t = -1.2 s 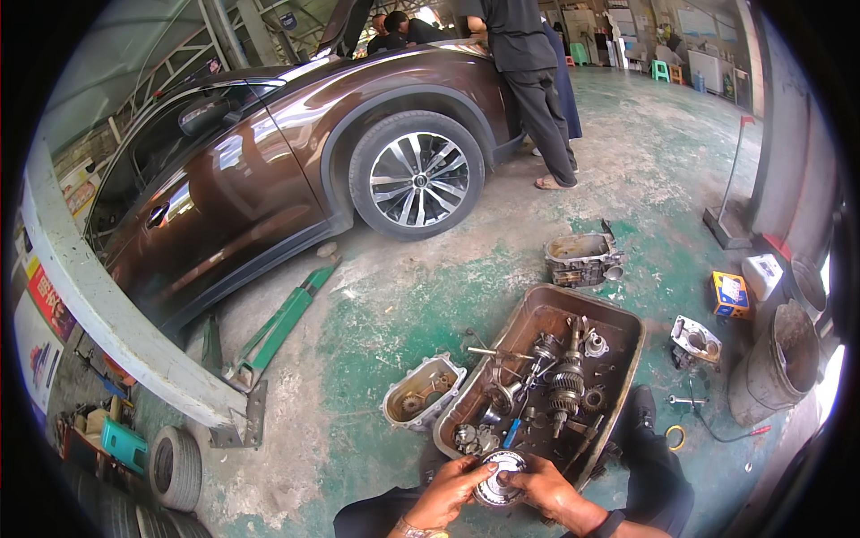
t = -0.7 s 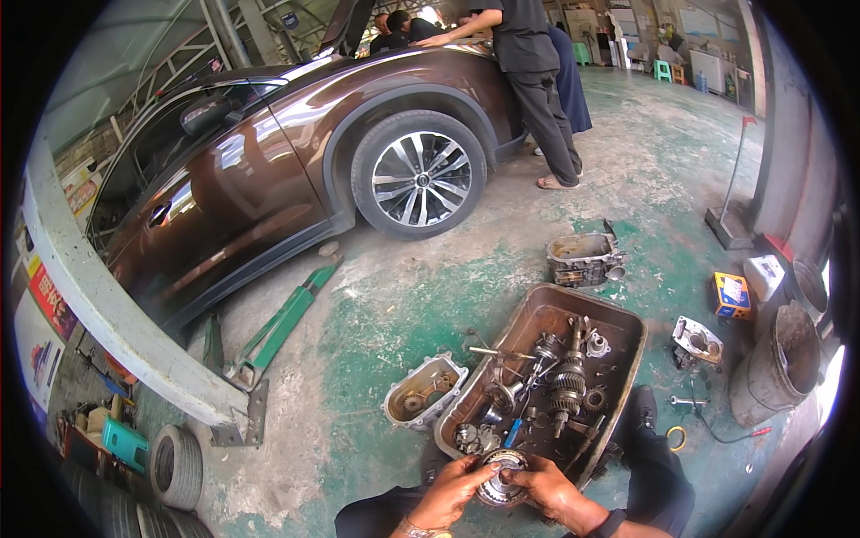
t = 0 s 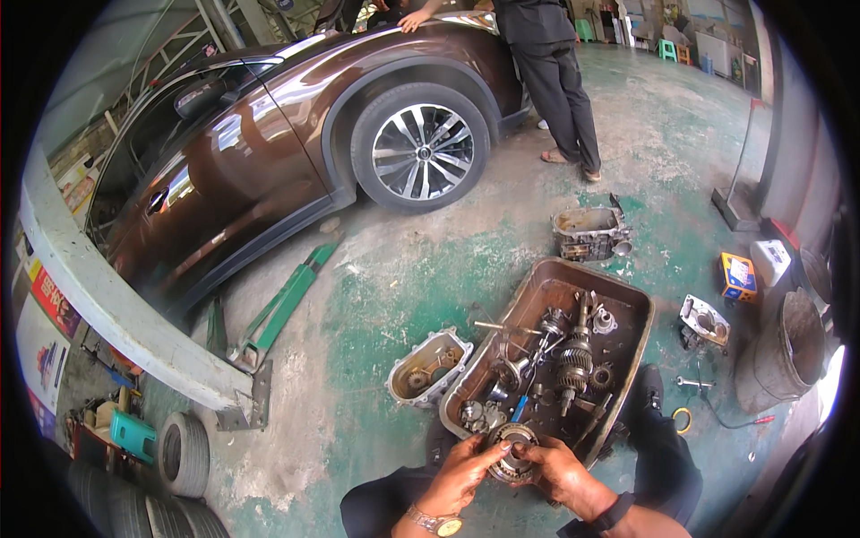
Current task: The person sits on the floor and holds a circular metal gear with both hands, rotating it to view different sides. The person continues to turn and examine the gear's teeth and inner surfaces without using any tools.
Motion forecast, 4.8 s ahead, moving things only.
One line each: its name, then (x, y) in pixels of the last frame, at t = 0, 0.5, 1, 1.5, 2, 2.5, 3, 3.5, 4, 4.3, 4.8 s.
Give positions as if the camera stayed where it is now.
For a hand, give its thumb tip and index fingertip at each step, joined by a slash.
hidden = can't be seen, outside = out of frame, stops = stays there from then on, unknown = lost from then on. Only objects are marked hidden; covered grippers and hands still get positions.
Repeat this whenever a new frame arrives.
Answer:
circular metal gear: (513, 453) (505, 450) (497, 450) (496, 451) (498, 449) (498, 447) (512, 448) (542, 430) (505, 456) (492, 461) (500, 465)
left hand: (503, 439)/(509, 440) (472, 431)/(488, 426) (470, 424)/(490, 424) (474, 426)/(486, 424) (471, 426)/(484, 424) (485, 432)/(491, 425) (506, 439)/(512, 431) (536, 440)/(526, 430) (504, 439)/(499, 444) (497, 443)/(492, 450) (498, 440)/(502, 448)
right hand: (518, 446)/(513, 441) (529, 428)/(517, 429) (529, 430)/(509, 433) (506, 459)/(505, 436) (505, 460)/(508, 433) (508, 455)/(509, 431) (516, 444)/(515, 434) (539, 441)/(542, 419) (509, 454)/(507, 447) (494, 457)/(487, 451) (501, 457)/(490, 448)

